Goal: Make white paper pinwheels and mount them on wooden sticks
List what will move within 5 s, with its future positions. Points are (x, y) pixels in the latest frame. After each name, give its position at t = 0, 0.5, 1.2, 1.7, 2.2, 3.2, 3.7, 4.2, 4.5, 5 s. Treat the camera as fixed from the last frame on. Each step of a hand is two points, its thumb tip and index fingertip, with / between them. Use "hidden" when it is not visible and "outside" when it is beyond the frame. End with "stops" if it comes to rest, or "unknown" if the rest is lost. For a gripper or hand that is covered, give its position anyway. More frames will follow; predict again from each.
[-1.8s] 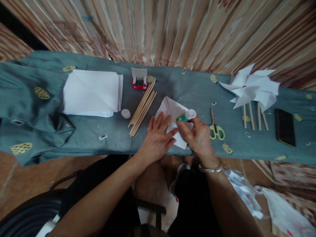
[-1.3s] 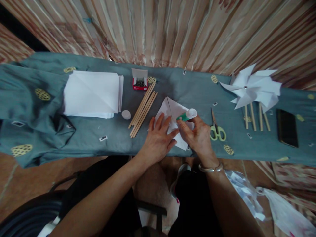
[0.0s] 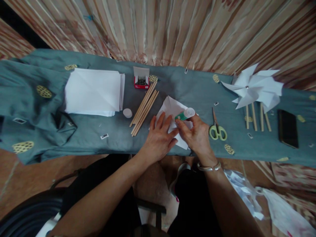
green and white glue stick: (184, 115) (183, 116) (183, 118) (185, 118) (193, 116) (218, 118) (200, 121) (195, 122) (192, 123) (185, 126)
white glue stick cap: (127, 113) (127, 113) (127, 113) (127, 113) (127, 113) (125, 111) (167, 120) (171, 120) stops
left hand: (175, 140)/(179, 130) (175, 140)/(178, 131) (175, 140)/(178, 131) (175, 140)/(179, 130) (175, 140)/(179, 130) (130, 114)/(131, 105) (171, 122)/(167, 116) (175, 120)/(171, 117) (175, 121)/(170, 116) (174, 127)/(172, 116)
right hand: (177, 120)/(180, 118) (176, 120)/(179, 119) (177, 123)/(180, 120) (179, 123)/(181, 120) (187, 119)/(189, 114) (215, 119)/(216, 118) (205, 123)/(201, 121) (201, 125)/(199, 121) (198, 126)/(196, 119) (191, 130)/(186, 124)

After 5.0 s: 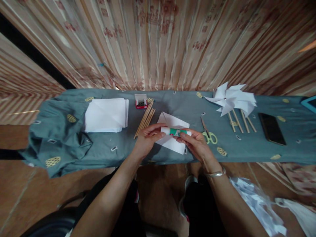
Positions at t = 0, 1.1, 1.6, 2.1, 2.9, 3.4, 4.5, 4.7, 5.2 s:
green and white glue stick: (176, 132) (130, 130) (133, 132) stops
white glue stick cap: (165, 130) (130, 121) (136, 123) stops
left hand: (168, 134)/(166, 126) (133, 130)/(130, 129) (167, 149)/(169, 140) (173, 146)/(174, 144) (171, 146)/(173, 142) (171, 147)/(173, 143) (170, 145)/(172, 146) stops
right hand: (181, 134)/(178, 132) (183, 136)/(180, 137) (184, 144)/(179, 137) (190, 142)/(180, 136) (176, 144)/(174, 144) (175, 142)/(174, 144) (176, 143)/(171, 140) (176, 144)/(170, 137) (176, 144)/(168, 137)

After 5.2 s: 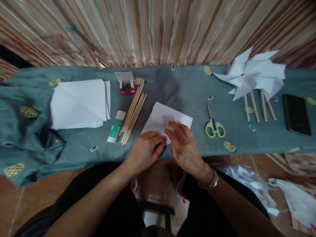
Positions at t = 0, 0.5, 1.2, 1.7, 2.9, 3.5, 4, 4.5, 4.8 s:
white pinwheel paper with diagonal slits: (166, 126) (167, 125) (171, 129) (173, 135) (172, 136) (172, 135) (171, 134) stops
left hand: (163, 143)/(167, 143) (164, 146)/(166, 140) (158, 144)/(164, 135) (174, 160)/(175, 150) (170, 161)/(174, 154) (169, 158)/(174, 152) (168, 155)/(171, 151) stops
right hand: (173, 140)/(162, 131) (178, 135)/(167, 126) (194, 128)/(192, 119) (199, 144)/(196, 142) (181, 157)/(177, 155) (175, 146)/(175, 135) (177, 148)/(170, 144) (177, 148)/(171, 144) (177, 148)/(170, 141)

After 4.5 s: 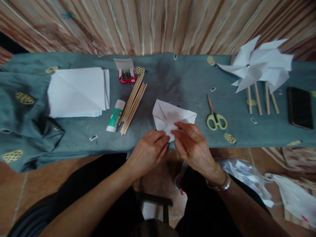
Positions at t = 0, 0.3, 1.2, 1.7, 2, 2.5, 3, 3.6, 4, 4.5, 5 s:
left hand: (168, 144)/(170, 140) (168, 143)/(170, 139) (168, 144)/(169, 139) (166, 144)/(168, 139) (166, 145)/(168, 138) (158, 134)/(167, 128) (175, 151)/(177, 148) (163, 143)/(166, 140) (168, 144)/(169, 141) (166, 141)/(171, 136) (166, 139)/(169, 136)
right hand: (177, 138)/(171, 134) (177, 138)/(169, 132) (174, 137)/(165, 128) (181, 131)/(169, 124) (188, 114)/(183, 106) (194, 129)/(192, 119) (201, 139)/(190, 131) (181, 146)/(176, 140) (177, 133)/(173, 131) (173, 127)/(170, 128) (172, 127)/(170, 127)

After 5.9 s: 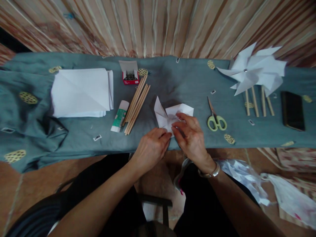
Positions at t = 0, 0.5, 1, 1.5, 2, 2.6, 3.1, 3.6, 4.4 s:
white pinwheel paper with diagonal slits: (170, 119) (170, 120) (169, 119) (170, 120) (169, 121) (174, 122) (177, 127) (177, 129) (174, 124)
left hand: (169, 139)/(171, 137) (169, 139)/(171, 137) (169, 139)/(171, 137) (165, 132)/(166, 130) (160, 124)/(161, 121) (165, 130)/(168, 117) (166, 132)/(167, 113) (183, 158)/(188, 149) (176, 145)/(177, 141)
right hand: (175, 128)/(170, 126) (175, 129)/(168, 125) (175, 132)/(165, 124) (175, 132)/(166, 125) (175, 132)/(167, 124) (193, 116)/(189, 104) (197, 122)/(197, 113) (198, 137)/(197, 129) (193, 144)/(181, 137)

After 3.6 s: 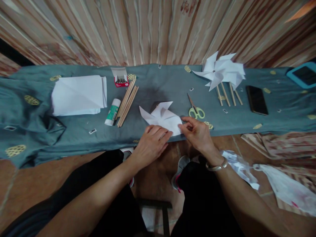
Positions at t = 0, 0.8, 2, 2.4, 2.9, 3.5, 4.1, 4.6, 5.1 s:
white pinwheel paper with diagonal slits: (162, 120) (159, 115) (156, 114) stops
left hand: (168, 143)/(172, 134) (162, 133)/(163, 130) (158, 130)/(159, 131) (158, 128)/(161, 126) (158, 129)/(160, 127) (157, 129)/(160, 126) (158, 129)/(160, 128) (158, 129)/(160, 129) (149, 117)/(152, 115)
right hand: (180, 125)/(180, 119) (175, 130)/(166, 125) (163, 118)/(161, 119) (161, 116)/(159, 117) (160, 115)/(156, 116) (158, 115)/(157, 113) (162, 115)/(157, 113) (160, 118)/(155, 118) (161, 119)/(155, 119)

